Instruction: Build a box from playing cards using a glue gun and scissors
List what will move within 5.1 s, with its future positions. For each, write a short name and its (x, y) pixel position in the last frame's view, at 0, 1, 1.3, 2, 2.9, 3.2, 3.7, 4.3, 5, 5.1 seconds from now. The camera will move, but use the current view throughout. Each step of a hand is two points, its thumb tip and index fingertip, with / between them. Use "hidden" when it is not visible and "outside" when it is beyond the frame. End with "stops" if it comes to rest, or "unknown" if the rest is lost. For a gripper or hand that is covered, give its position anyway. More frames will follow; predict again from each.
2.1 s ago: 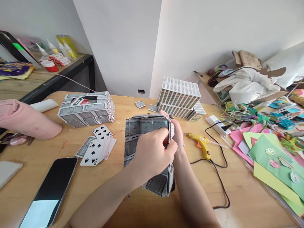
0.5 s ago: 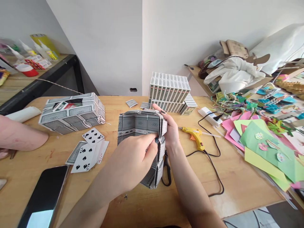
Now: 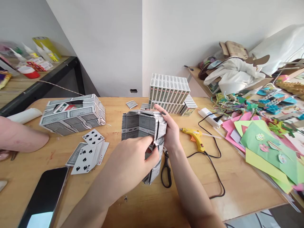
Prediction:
open playing-card box: (144, 141) (154, 127) (156, 134) (147, 137) (133, 134) (134, 134) (135, 138) (135, 146) (140, 148) (139, 146)
left hand: (153, 148)/(146, 157) (158, 144)/(150, 156) (124, 123)/(131, 119) (126, 123)/(127, 126) (118, 131)/(118, 132) (121, 118)/(124, 112) (121, 118)/(125, 117) (121, 123)/(128, 123) (115, 132)/(122, 131) (112, 135)/(118, 131)
right hand: (164, 115)/(156, 106) (180, 114)/(176, 106) (184, 111)/(181, 109) (173, 110)/(170, 108) (148, 127)/(145, 123) (149, 129)/(145, 125) (147, 133)/(147, 136) (152, 132)/(150, 134) (171, 134)/(173, 137) (168, 139)/(170, 144)

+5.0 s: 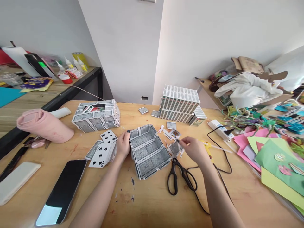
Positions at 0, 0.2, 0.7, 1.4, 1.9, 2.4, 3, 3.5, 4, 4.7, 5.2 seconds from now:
open playing-card box: (149, 151) (148, 149) (152, 157) (150, 160) stops
square-cut playing card piece: (175, 148) (174, 148) (174, 133) (156, 135) (154, 135) (170, 126) hidden hidden (161, 124) stops
narrow playing card strip: (168, 135) (168, 135) (168, 135) (168, 135) (168, 135) (168, 135) (168, 135) (168, 135) (165, 135) (151, 137) (150, 138)
left hand: (129, 133)/(134, 133) (126, 135)/(131, 132) (126, 153)/(127, 146) (143, 139)/(148, 136) (144, 139)/(147, 136) stops
right hand: (180, 141)/(181, 144) (176, 146)/(178, 151) (176, 135)/(173, 132) (158, 136)/(153, 135) (155, 135)/(151, 134) (172, 127)/(170, 124) (165, 128)/(162, 124) (173, 127)/(167, 126) (169, 136)/(166, 136) (153, 137)/(151, 139) (153, 138)/(151, 140)

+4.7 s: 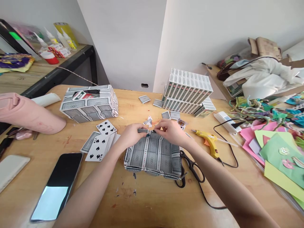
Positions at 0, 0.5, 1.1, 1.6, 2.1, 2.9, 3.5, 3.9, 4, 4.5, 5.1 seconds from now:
square-cut playing card piece: (166, 115) (166, 115) (166, 115) (166, 115) (166, 115) (166, 115) (164, 115) (163, 116) (163, 119) (158, 129) (156, 131)
right hand: (157, 130)/(155, 132) (157, 131)/(154, 134) (155, 131)/(152, 134) (157, 131)/(154, 133) (156, 131)/(153, 135) (172, 113)/(170, 113) (165, 118)/(165, 115) (164, 118)/(162, 107) (162, 122)/(158, 115) (160, 128)/(159, 126) (157, 131)/(156, 129)

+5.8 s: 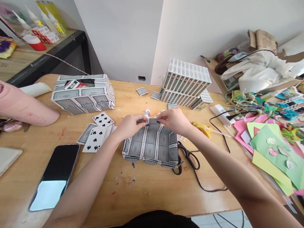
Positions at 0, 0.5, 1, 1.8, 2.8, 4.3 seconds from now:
right hand: (161, 120)/(156, 122) (161, 120)/(157, 122) (161, 120)/(157, 123) (162, 124)/(160, 126) (160, 122)/(157, 125) (157, 127)/(154, 126)

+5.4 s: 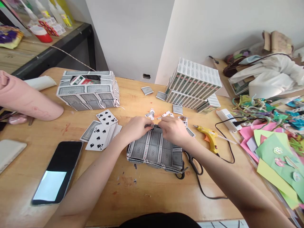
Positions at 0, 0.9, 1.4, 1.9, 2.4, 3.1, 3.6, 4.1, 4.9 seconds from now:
black scissors: (190, 159) (190, 159) (190, 159) (190, 159) (190, 159) (188, 156) (207, 142) (197, 145) (201, 124)
square-cut playing card piece: (157, 127) (169, 111) (173, 116) (173, 116) (173, 116) (173, 116) (173, 116) (173, 116) hidden
left hand: (152, 128)/(154, 129) (152, 128)/(153, 129) (151, 127)/(156, 127) (150, 128)/(151, 130) (150, 131)/(153, 132) (150, 131)/(153, 134) (156, 126)/(164, 117) (162, 133)/(168, 131) (163, 135)/(164, 116)
right hand: (164, 126)/(162, 131) (179, 110)/(173, 109) (186, 128)/(181, 126) (163, 136)/(159, 132) (159, 131)/(154, 133) (187, 163)/(188, 155) (212, 147)/(210, 146) (203, 133)/(185, 139) (206, 116)/(204, 105)

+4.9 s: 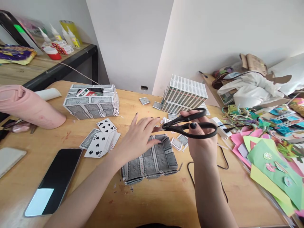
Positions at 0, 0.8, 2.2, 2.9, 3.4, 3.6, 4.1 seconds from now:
black scissors: (181, 125) (166, 120) (151, 118) (152, 118) (149, 122) (151, 121) (148, 123)
left hand: (158, 139)/(159, 123) (143, 136)/(146, 139) (150, 129)/(150, 124) (145, 139)/(141, 144) unknown
right hand: (191, 121)/(190, 113) (173, 121)/(172, 106) (153, 118)/(145, 103) (153, 115)/(152, 111) (150, 124)/(149, 118) (152, 120)/(151, 116) (147, 125)/(146, 119)

